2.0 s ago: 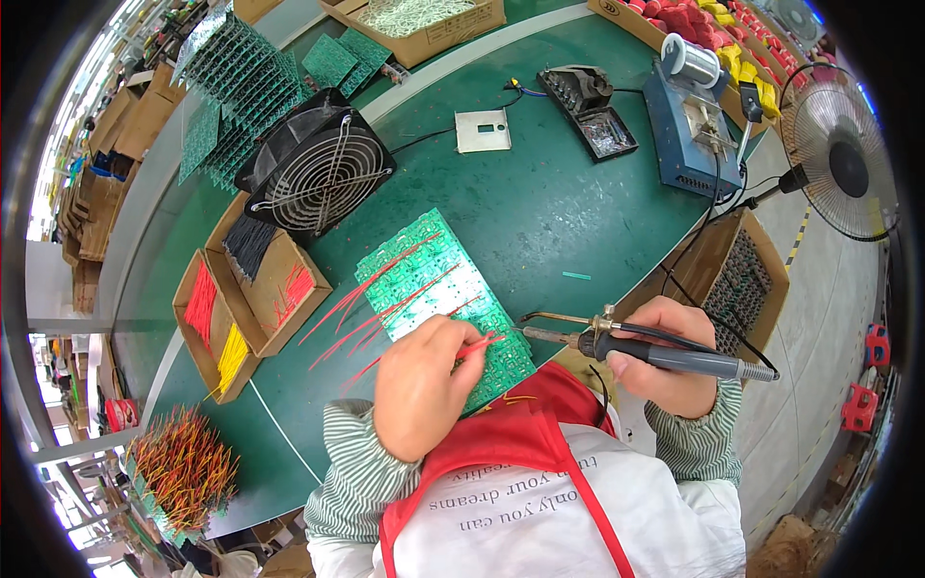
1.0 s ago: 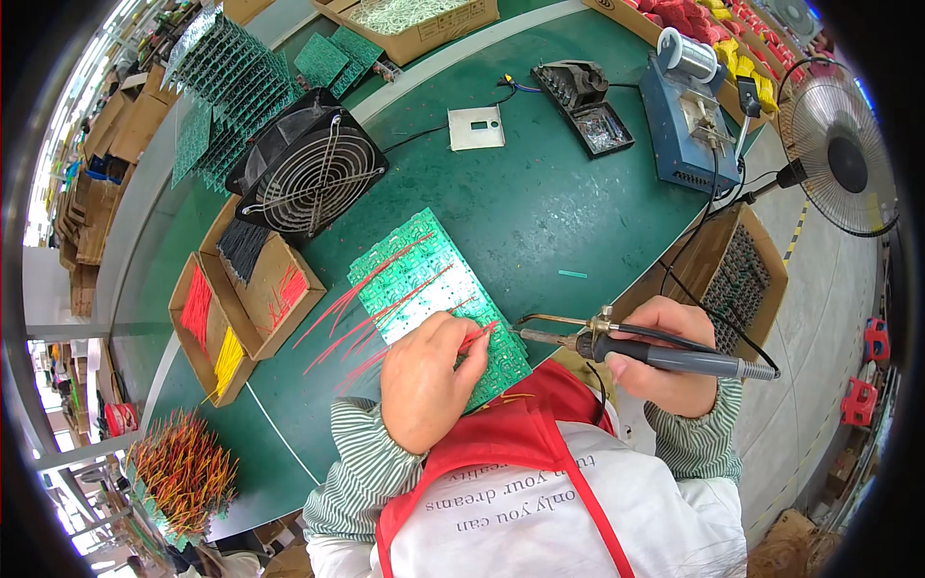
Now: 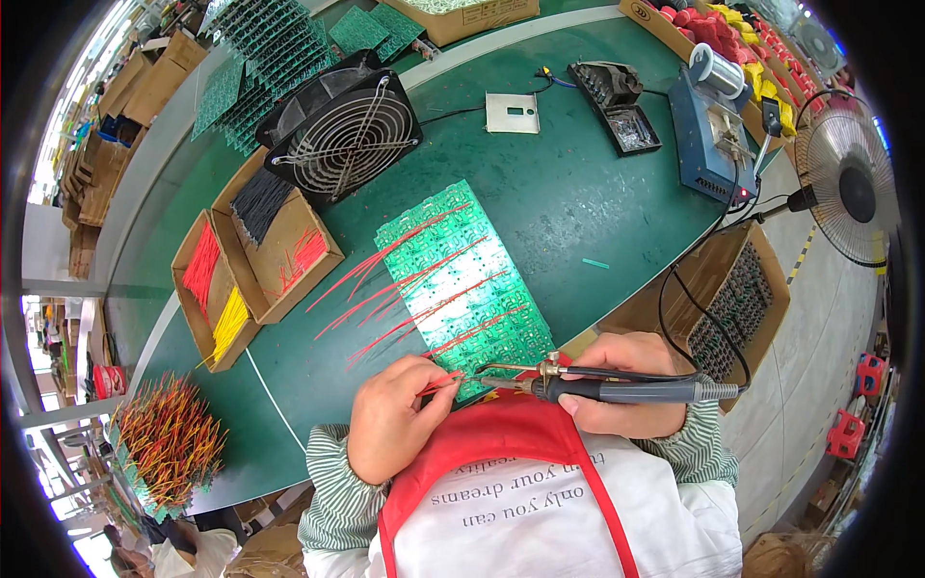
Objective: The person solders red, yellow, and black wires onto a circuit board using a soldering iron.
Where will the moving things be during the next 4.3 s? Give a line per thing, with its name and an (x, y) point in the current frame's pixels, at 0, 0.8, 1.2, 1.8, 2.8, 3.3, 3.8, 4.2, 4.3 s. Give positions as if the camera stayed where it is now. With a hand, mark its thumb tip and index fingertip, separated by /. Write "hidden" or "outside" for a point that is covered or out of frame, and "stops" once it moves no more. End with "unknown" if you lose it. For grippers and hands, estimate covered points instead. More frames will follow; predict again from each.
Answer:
gray soldering iron: (607, 390) (636, 384) (630, 381) (651, 379) (660, 371) (676, 371) (676, 366) (683, 355) (684, 354)
bunch of red wires: (431, 387) (459, 379) (462, 377) hidden (479, 371) (492, 365) (505, 359) stops
left hand: (452, 390)/(444, 383) (471, 379)/(468, 371) (476, 378)/(470, 374) (379, 352)/(371, 345) (496, 367)/(487, 365) (425, 350)/(421, 347) (524, 353)/(517, 350) stops
right hand: (569, 401)/(577, 378) (599, 393)/(610, 369) (593, 393)/(606, 368) (617, 387)/(629, 365) (625, 379)/(636, 356) (641, 374)/(653, 355) (644, 370)/(656, 352) (649, 364)/(661, 343) (651, 363)/(663, 341)

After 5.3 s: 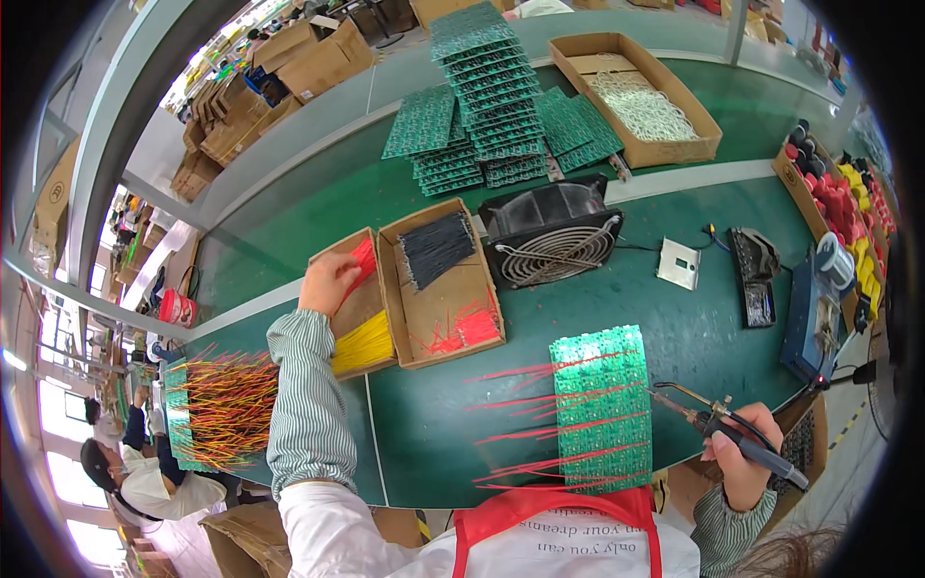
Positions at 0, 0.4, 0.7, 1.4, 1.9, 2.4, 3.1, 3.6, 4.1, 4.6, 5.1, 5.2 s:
gray soldering iron: (734, 438) (728, 426) (726, 423) (727, 429) (716, 423) (705, 413) (680, 405) (691, 404) (703, 403) stops
bunch of yellow wires: hidden (375, 343) (371, 332) (337, 322) (468, 339) (536, 353) (536, 360) (535, 361) (565, 360) stops
left hand: (356, 271)/(353, 263) (382, 334)/(377, 325) (378, 321)/(373, 317) (354, 318)/(353, 322) (481, 349)/(473, 336) (548, 366)/(541, 355) (552, 374)/(542, 364) (550, 375)/(544, 364) (572, 370)/(565, 358) stops
right hand: (719, 435)/(729, 426) (713, 418)/(722, 411) (714, 416)/(724, 411) (708, 428)/(717, 416) (689, 423)/(702, 407) (675, 416)/(687, 397) (648, 403)/(658, 389) (662, 405)/(670, 388) (672, 404)/(681, 391) stops

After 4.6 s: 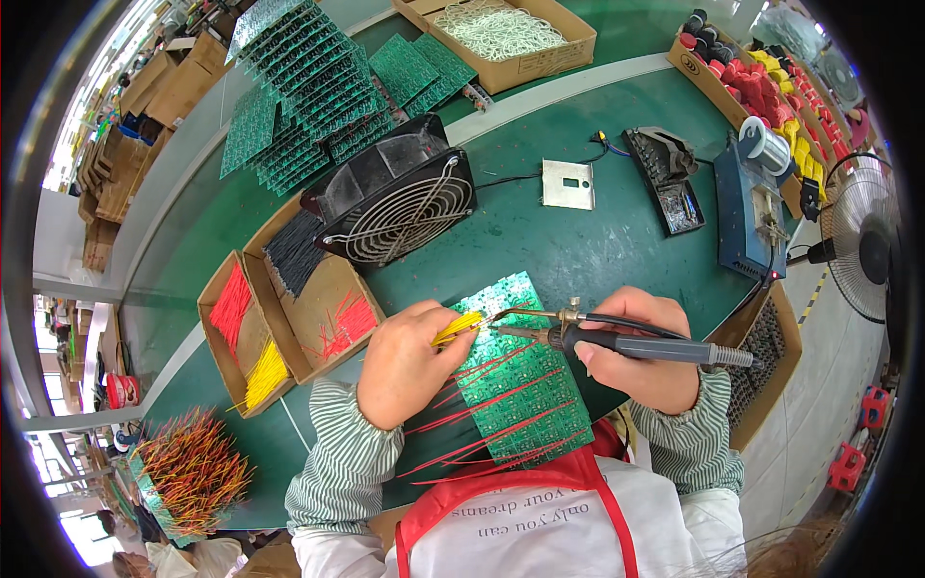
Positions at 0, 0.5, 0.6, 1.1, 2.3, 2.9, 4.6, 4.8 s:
gray soldering iron: (624, 344) (627, 349) (626, 349) (619, 348) (639, 341) (672, 336) (606, 401) (606, 397)
bunch of yellow wires: (454, 328) (450, 329) (454, 326) (453, 323) (481, 315) (479, 297) (438, 373) (440, 371)
left hand: (469, 338)/(457, 328) (458, 338)/(450, 325) (464, 339)/(455, 325) (465, 339)/(454, 327) (493, 327)/(481, 315) (484, 306)/(472, 295) (456, 382)/(444, 371) (457, 383)/(446, 373)
right hand: (584, 352)/(593, 333) (588, 357)/(598, 335) (586, 358)/(595, 335) (580, 357)/(591, 337) (606, 349)/(615, 328) (636, 341)/(644, 323) (569, 407)/(581, 390) (569, 402)/(582, 386)

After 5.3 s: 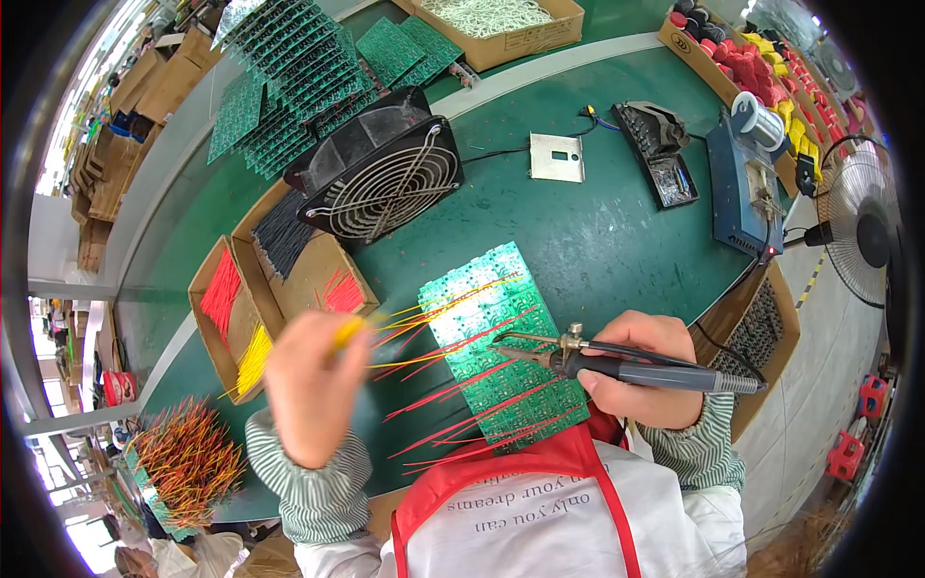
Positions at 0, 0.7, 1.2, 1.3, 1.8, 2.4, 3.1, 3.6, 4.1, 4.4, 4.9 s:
gray soldering iron: (624, 371) (629, 359) (626, 362) (624, 362) (628, 361) (653, 353) (661, 348) (677, 345) (671, 341) (679, 342) (650, 400)
bunch of yellow wires: (347, 332) (454, 339) (442, 343) (445, 340) (432, 343) (468, 334) (468, 329) (502, 318) (504, 311) (504, 312) (429, 379)
left hand: (373, 334)/(361, 325) (467, 349)/(457, 339) (454, 354)/(444, 342) (460, 352)/(448, 340) (447, 356)/(438, 343) (481, 342)/(469, 333) (473, 335)/(464, 324) (506, 327)/(501, 315) (517, 322)/(501, 310) (516, 323)/(504, 312) (430, 382)/(423, 371)
right hand: (585, 377)/(598, 356) (589, 365)/(601, 344) (589, 368)/(600, 349) (585, 368)/(598, 349) (588, 369)/(600, 349) (618, 359)/(625, 338) (625, 354)/(636, 333) (645, 349)/(655, 328) (638, 344)/(646, 324) (646, 347)/(656, 326) (611, 411)/(623, 387)

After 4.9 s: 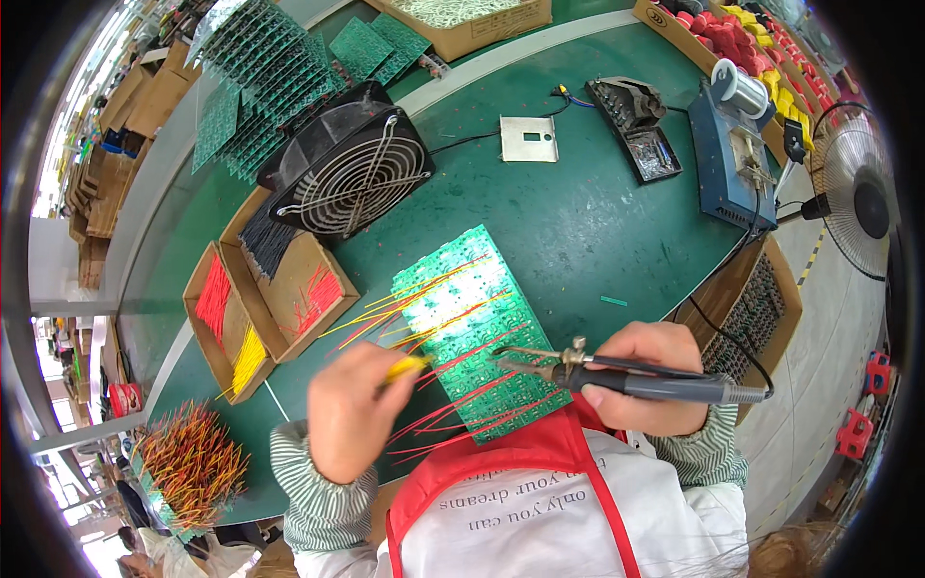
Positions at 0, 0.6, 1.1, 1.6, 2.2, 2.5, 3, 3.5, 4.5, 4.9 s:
gray soldering iron: (630, 383) (589, 387) (611, 384) (620, 379) (633, 374) (643, 369) (651, 363) (670, 362) (661, 393) (613, 424)
bunch of yellow wires: (405, 367) (420, 374) (344, 361) (447, 360) (347, 318) (472, 348) (476, 348) (489, 344) (391, 363) (441, 402)
left hand: (406, 370)/(398, 359) (438, 384)/(423, 378) (350, 365)/(338, 358) (459, 368)/(448, 359) (381, 335)/(370, 329) (481, 356)/(471, 346) (485, 357)/(475, 347) (487, 347)/(481, 334) (389, 363)/(381, 353) (455, 409)/(446, 401)
right hand: (588, 395)/(601, 369) (547, 396)/(560, 374) (569, 394)/(583, 372) (577, 385)/(591, 364) (595, 381)/(607, 359) (606, 377)/(618, 354) (615, 371)/(627, 348) (635, 370)/(646, 347) (626, 398)/(642, 376) (574, 433)/(585, 413)

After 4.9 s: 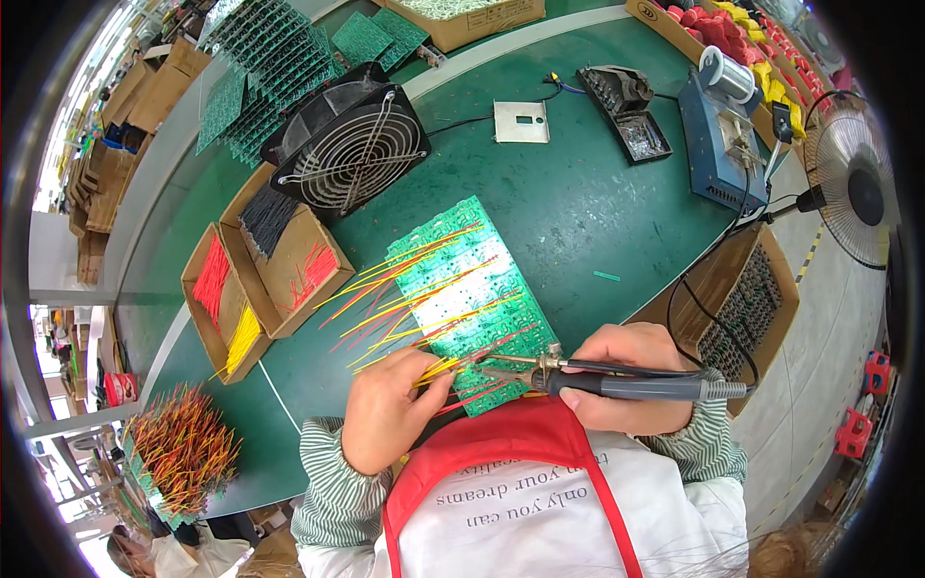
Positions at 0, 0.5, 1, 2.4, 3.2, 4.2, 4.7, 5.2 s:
gray soldering iron: (610, 386) (609, 382) (631, 373) (653, 362) (678, 356) (656, 407) (619, 414) (632, 413)
bunch of yellow wires: (435, 371) (437, 372) (457, 365) (483, 351) (508, 336) (442, 401) (450, 402) (430, 403)
left hand: (449, 378)/(440, 370) (449, 380)/(439, 373) (465, 372)/(456, 365) (491, 354)/(482, 349) (515, 344)/(507, 336) (449, 407)/(443, 398) (461, 413)/(456, 403) (442, 406)/(434, 397)
right hand: (570, 396)/(581, 375) (569, 391)/(580, 370) (593, 379)/(605, 360) (616, 369)/(628, 349) (644, 362)/(655, 342) (621, 415)/(634, 391) (583, 427)/(590, 406) (594, 425)/(605, 405)

